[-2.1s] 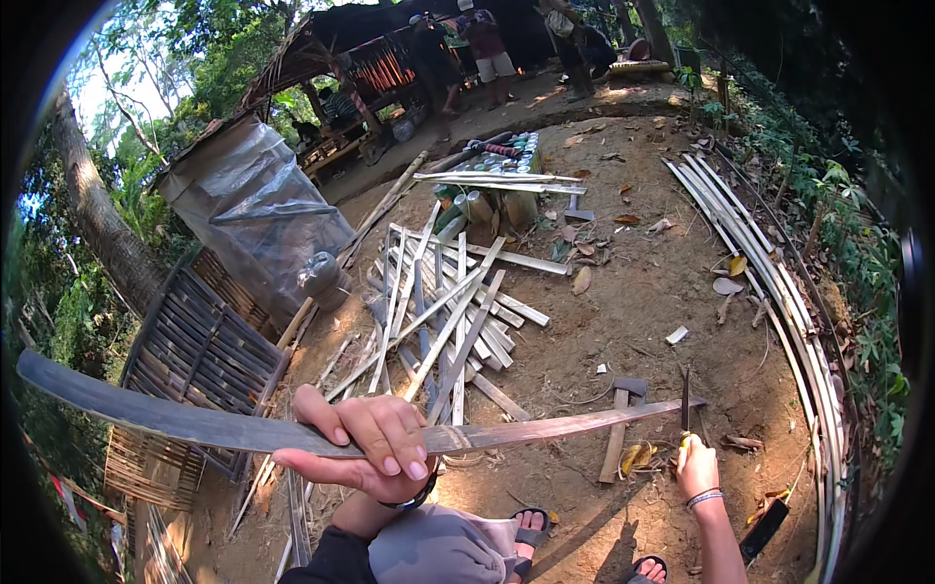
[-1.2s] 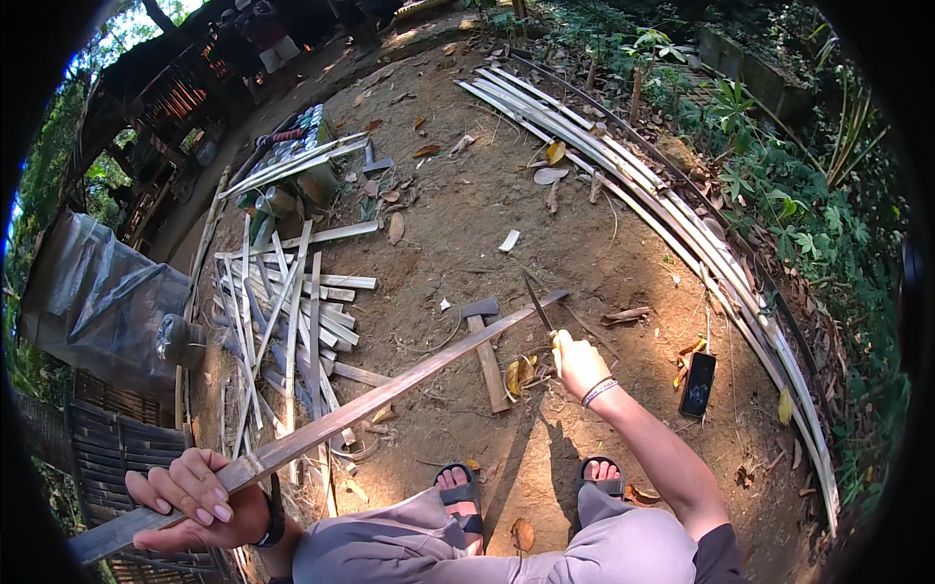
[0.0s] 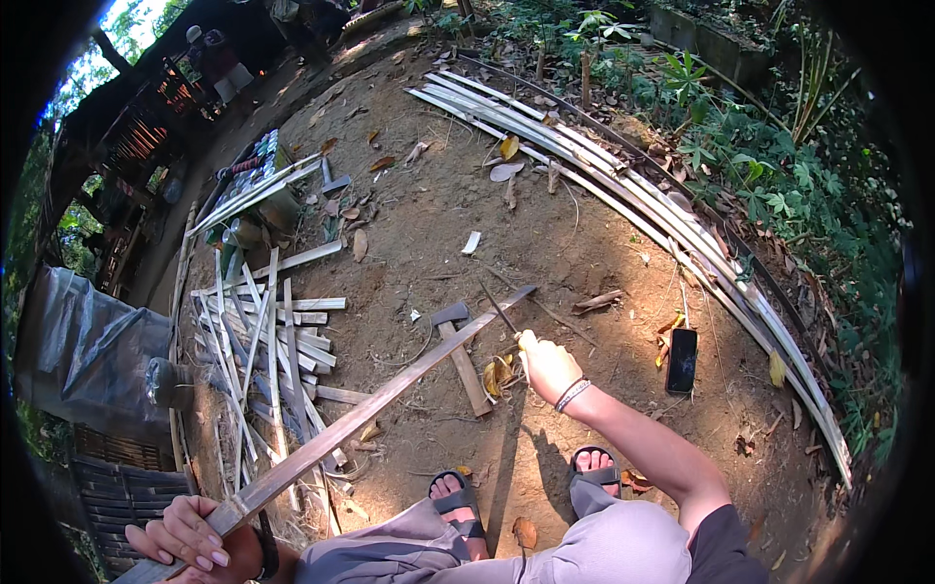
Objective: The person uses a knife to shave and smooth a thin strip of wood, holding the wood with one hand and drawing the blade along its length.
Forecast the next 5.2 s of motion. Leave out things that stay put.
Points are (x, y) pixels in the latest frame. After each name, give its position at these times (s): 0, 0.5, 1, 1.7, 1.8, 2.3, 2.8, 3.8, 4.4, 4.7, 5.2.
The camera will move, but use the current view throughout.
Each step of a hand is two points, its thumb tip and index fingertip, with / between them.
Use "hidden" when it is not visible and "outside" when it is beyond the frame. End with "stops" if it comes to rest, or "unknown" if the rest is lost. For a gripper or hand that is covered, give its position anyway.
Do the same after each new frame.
long flat bamboo strip: (292, 466) (256, 505) (224, 490) (274, 441) (276, 438) (276, 442) (262, 438) (157, 413) (104, 172) (169, 89) (228, 62)
curved knife with yellow handle: (508, 324) (515, 342) (513, 329) (511, 329) (528, 326) (503, 334) (531, 323) (393, 148) (331, 19) (288, 53) (334, 34)
right hand: (524, 353)/(529, 341) (530, 370)/(535, 358) (527, 354)/(532, 343) (524, 347)/(530, 341) (538, 340)/(540, 336) (521, 357)/(523, 344) (541, 341)/(545, 333) (393, 183)/(427, 177) (285, 119)/(338, 105) (253, 174)/(297, 138) (277, 131)/(319, 110)

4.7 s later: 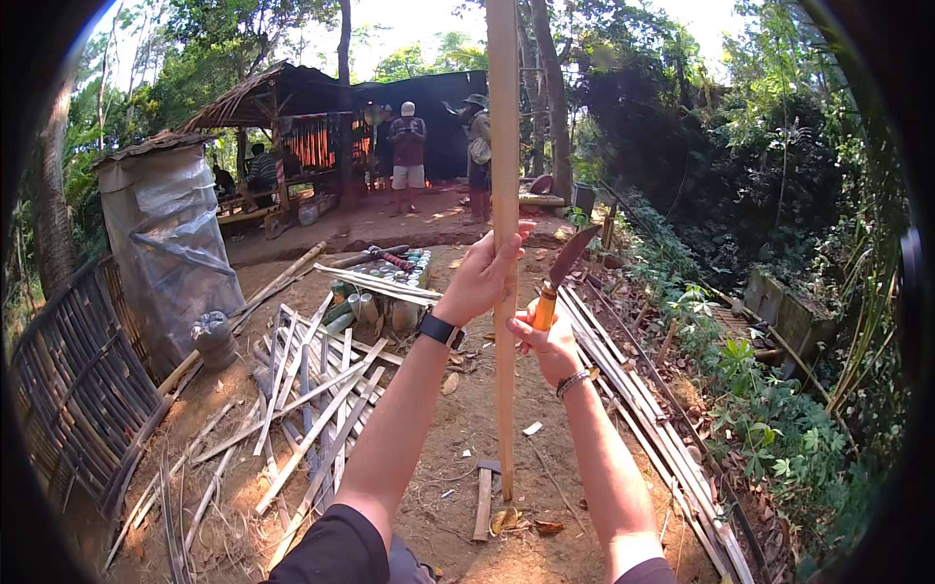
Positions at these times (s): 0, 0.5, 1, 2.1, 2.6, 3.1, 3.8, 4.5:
long flat bamboo strip: (505, 248) (524, 254) (549, 259) (500, 236) (570, 324) (473, 315) (414, 451) (416, 459)
curved knife with yellow handle: (555, 280) (573, 282) (590, 284) (565, 270) (647, 302) (604, 361) (510, 509) (512, 497)
left hand: (520, 236)/(529, 228) (516, 273)/(511, 271) (508, 320)/(503, 324) (482, 262)/(493, 259) (585, 408)/(566, 433) (490, 298)/(506, 305) (336, 412)/(349, 421) (329, 405)/(343, 424)
right hand: (510, 321)/(531, 319) (524, 308)/(544, 312) (546, 306)/(562, 312) (507, 291)/(525, 294) (605, 297)/(608, 312) (571, 363)/(573, 369) (517, 529)/(524, 521) (516, 519)/(523, 519)

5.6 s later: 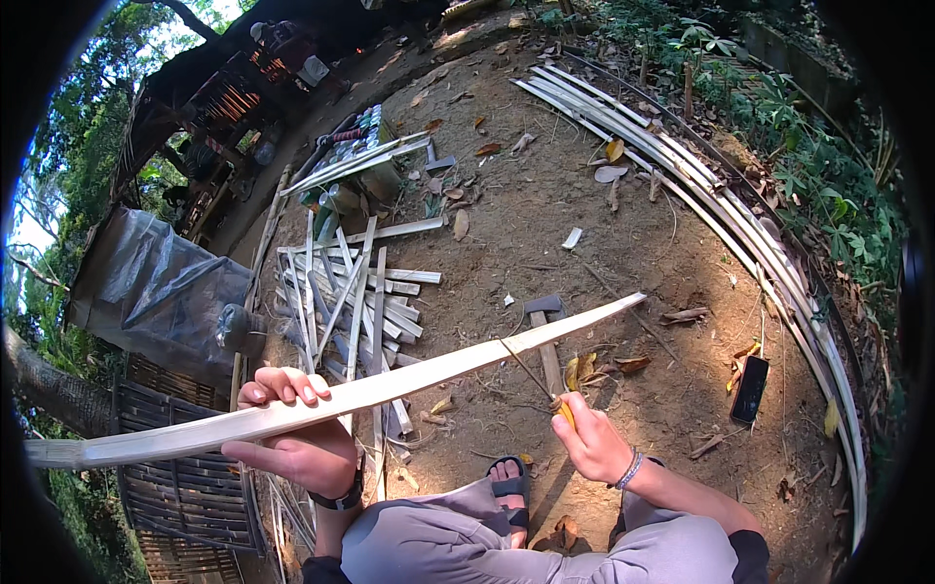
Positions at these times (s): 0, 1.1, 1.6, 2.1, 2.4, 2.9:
long flat bamboo strip: (329, 404) (388, 431) (380, 441) (389, 440) (389, 435) (396, 434)
curved knife with yellow handle: (549, 394) (560, 391) (556, 390) (554, 393) (563, 377) (569, 369)
left hand: (220, 451)/(268, 398) (239, 505)/(281, 448) (246, 518)/(287, 461) (248, 520)/(288, 462) (246, 518)/(289, 458) (246, 527)/(284, 455)
right hand: (559, 420)/(562, 400) (569, 405)/(584, 400) (566, 412)/(580, 406) (565, 411)/(580, 407) (568, 408)/(583, 404) (572, 401)/(588, 397)

